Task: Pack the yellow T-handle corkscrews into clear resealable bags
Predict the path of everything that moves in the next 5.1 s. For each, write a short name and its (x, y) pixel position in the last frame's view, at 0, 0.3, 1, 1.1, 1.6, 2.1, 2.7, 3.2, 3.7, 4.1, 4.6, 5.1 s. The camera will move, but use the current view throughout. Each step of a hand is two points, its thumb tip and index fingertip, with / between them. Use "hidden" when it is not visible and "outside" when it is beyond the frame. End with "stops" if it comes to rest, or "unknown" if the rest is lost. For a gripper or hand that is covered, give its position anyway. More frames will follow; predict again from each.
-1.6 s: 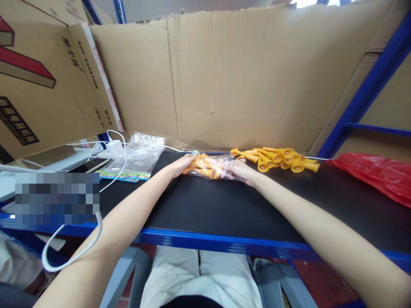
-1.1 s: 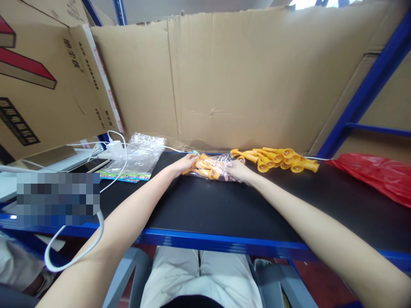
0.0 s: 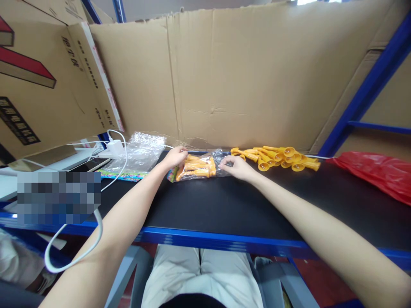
clear bag full of yellow corkscrews: (198, 166) (203, 166) (202, 178) (207, 181) (209, 181) (209, 182) (209, 182) (207, 185) (207, 183) (204, 181) (203, 180) (208, 187)
left hand: (186, 154)/(189, 152) (192, 156)/(194, 156) (194, 158)/(194, 159) (194, 159)/(194, 161) (193, 164)/(191, 166) (197, 159)/(194, 161) (197, 165)/(197, 163) (189, 167)/(194, 164) (186, 166)/(189, 166) (186, 165)/(189, 169) (190, 162)/(192, 166) (199, 159)/(200, 162)
right hand: (220, 166)/(222, 168) (227, 162)/(230, 165) (225, 161)/(229, 169) (224, 162)/(228, 169) (228, 165)/(227, 167) (226, 163)/(227, 164) (226, 165)/(226, 165) (227, 167)/(224, 165) (232, 169)/(229, 171) (232, 169)/(227, 174) (224, 157)/(229, 168) (219, 167)/(218, 170)

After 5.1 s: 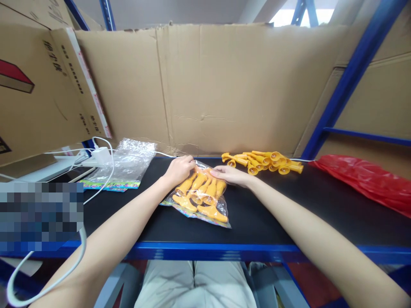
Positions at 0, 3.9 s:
clear bag full of yellow corkscrews: (200, 194) (302, 168)
right hand: (210, 173)/(210, 176) (300, 169)/(336, 165)

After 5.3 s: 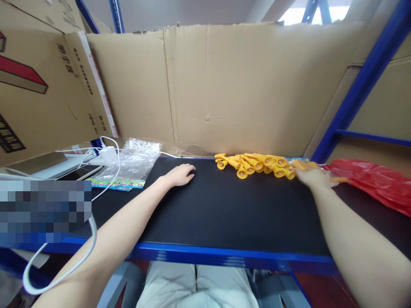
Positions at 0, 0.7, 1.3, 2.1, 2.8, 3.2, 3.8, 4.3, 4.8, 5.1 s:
clear resealable bag with colorful header: (131, 163) (131, 163) (138, 158) (183, 163) (187, 168) stops
yellow T-handle corkscrew: hidden hidden hidden hidden (224, 163) (227, 162) (249, 148) (221, 167) (216, 170) (215, 171)
left hand: (193, 175)/(196, 171) (159, 168)/(154, 154) (157, 159)/(159, 147) (182, 176)/(198, 168) (188, 174)/(199, 172) (191, 177)/(190, 169) stops
right hand: (297, 167)/(309, 166) (295, 167)/(309, 167) (288, 155)/(294, 151) (228, 170)/(222, 162) (229, 168)/(229, 165) (233, 167)/(234, 163) (247, 146)/(253, 141) (230, 160)/(231, 157) (224, 163)/(227, 162) (224, 165)/(227, 163)

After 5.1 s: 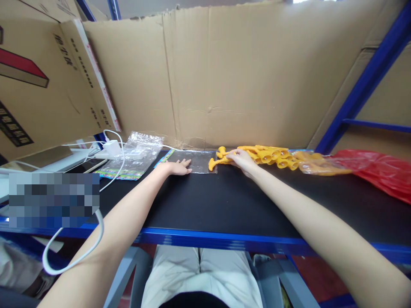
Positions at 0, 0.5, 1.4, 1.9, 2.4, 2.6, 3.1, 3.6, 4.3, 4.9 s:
clear resealable bag with colorful header: (189, 162) (194, 163) (202, 164) (210, 168) (206, 166) (207, 167) (202, 166) stops
yellow T-handle corkscrew: (218, 163) (210, 167) (207, 168) (197, 169) (192, 170) (195, 169) (190, 170) stops
left hand: (193, 171)/(192, 160) (197, 170)/(195, 159) (180, 151)/(182, 154) (188, 151)/(192, 155) (184, 149)/(188, 153) (191, 157)/(191, 152) (182, 165)/(189, 156) (183, 168)/(188, 158) stops
right hand: (226, 157)/(229, 155) (215, 166)/(217, 166) (219, 175)/(223, 174) (211, 175)/(209, 169) (210, 176)/(205, 169) (211, 176)/(204, 167) (239, 152)/(234, 149) (232, 164)/(223, 158) (221, 162)/(223, 160) (235, 160)/(231, 158)

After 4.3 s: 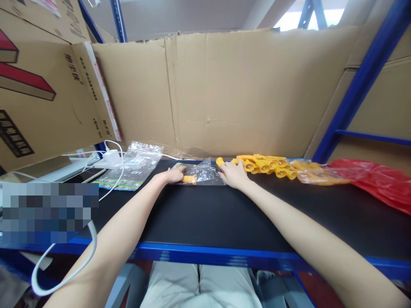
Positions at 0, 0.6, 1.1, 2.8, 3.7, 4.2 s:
clear resealable bag with colorful header: (199, 173) (199, 173) (199, 173) (202, 179) stops
yellow T-handle corkscrew: hidden (240, 160) (234, 153) (210, 177) (202, 174) (191, 170)
left hand: (181, 178)/(187, 169) (181, 178)/(186, 168) (182, 178)/(186, 168) (191, 163)/(194, 167) (190, 162)/(196, 165) unknown
right hand: (220, 172)/(221, 169) (233, 169)/(229, 167) (235, 155)/(231, 151) (220, 182)/(224, 183) (213, 176)/(213, 175) (211, 179)/(206, 172)

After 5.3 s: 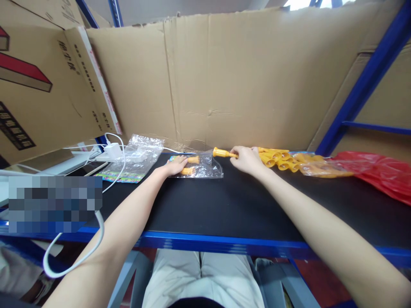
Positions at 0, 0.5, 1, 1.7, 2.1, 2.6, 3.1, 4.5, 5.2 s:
clear resealable bag with colorful header: (196, 167) (196, 166) (200, 174) (202, 174) (204, 173) (206, 174) (205, 173) (197, 166) hidden
yellow T-handle corkscrew: (224, 153) (221, 171) (216, 164) (213, 168) (207, 167) (206, 168) (205, 167) (197, 161) (197, 161)
yellow T-handle corkscrew: hidden hidden hidden hidden hidden hidden hidden (248, 151) (240, 153)
right hand: (234, 158)/(231, 157) (233, 168)/(230, 171) (224, 166)/(222, 167) (218, 170)/(217, 173) (216, 168)/(213, 167) (219, 169)/(218, 164) (217, 169)/(216, 164) (237, 156)/(232, 157) (245, 152)/(243, 148)

